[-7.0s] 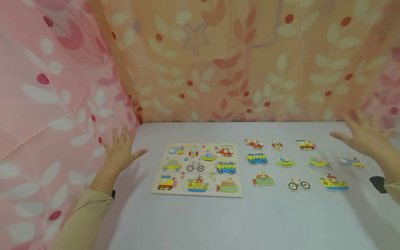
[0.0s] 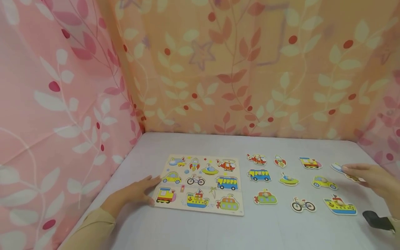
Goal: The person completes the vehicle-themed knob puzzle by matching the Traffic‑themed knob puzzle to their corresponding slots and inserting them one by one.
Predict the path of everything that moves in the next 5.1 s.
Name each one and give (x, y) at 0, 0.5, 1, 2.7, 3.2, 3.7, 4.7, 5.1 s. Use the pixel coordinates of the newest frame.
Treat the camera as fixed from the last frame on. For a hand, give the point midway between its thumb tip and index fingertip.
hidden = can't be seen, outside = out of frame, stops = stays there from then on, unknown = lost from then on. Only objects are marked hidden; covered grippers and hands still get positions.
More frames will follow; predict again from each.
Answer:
airplane puzzle piece: hidden hidden (312, 164) (274, 159) (261, 162) (251, 162) (226, 159) (217, 160)

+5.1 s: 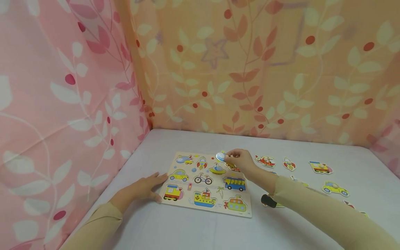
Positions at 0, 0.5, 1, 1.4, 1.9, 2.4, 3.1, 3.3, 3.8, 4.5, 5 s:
airplane puzzle piece: (226, 160) (216, 160) (210, 160) (204, 160) (199, 159) (194, 160) (188, 156) (186, 157) stops
right hand: (225, 157) (215, 159) (209, 157) (204, 158) (198, 159) (194, 157) (187, 154) (185, 155) (183, 157) (184, 161) (186, 159)

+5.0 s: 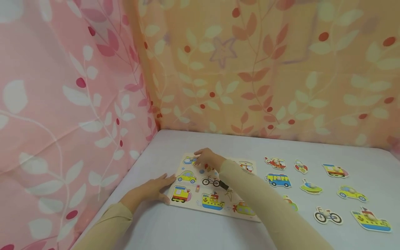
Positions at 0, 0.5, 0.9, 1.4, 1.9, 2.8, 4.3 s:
right hand: (193, 160) (200, 157) (214, 152) (229, 153) (241, 153) (266, 150) (298, 160)

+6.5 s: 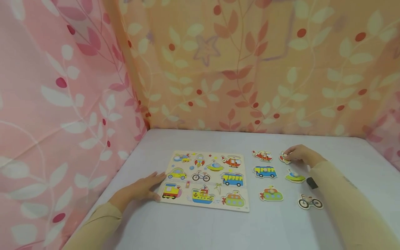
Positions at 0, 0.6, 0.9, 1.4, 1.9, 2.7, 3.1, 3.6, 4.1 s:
rocket puzzle piece: hidden (282, 152) (277, 151) (266, 149) (255, 152) (238, 153) (230, 154) (222, 156) (214, 158)

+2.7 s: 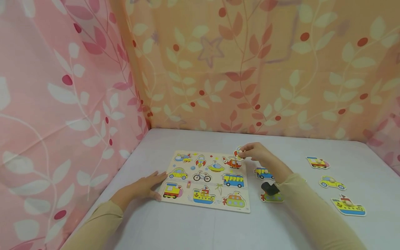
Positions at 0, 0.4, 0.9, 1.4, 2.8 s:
rocket puzzle piece: (239, 154) (231, 155) (224, 156) (215, 159) (200, 162)
right hand: (238, 153) (230, 154) (223, 155) (214, 158) (199, 160)

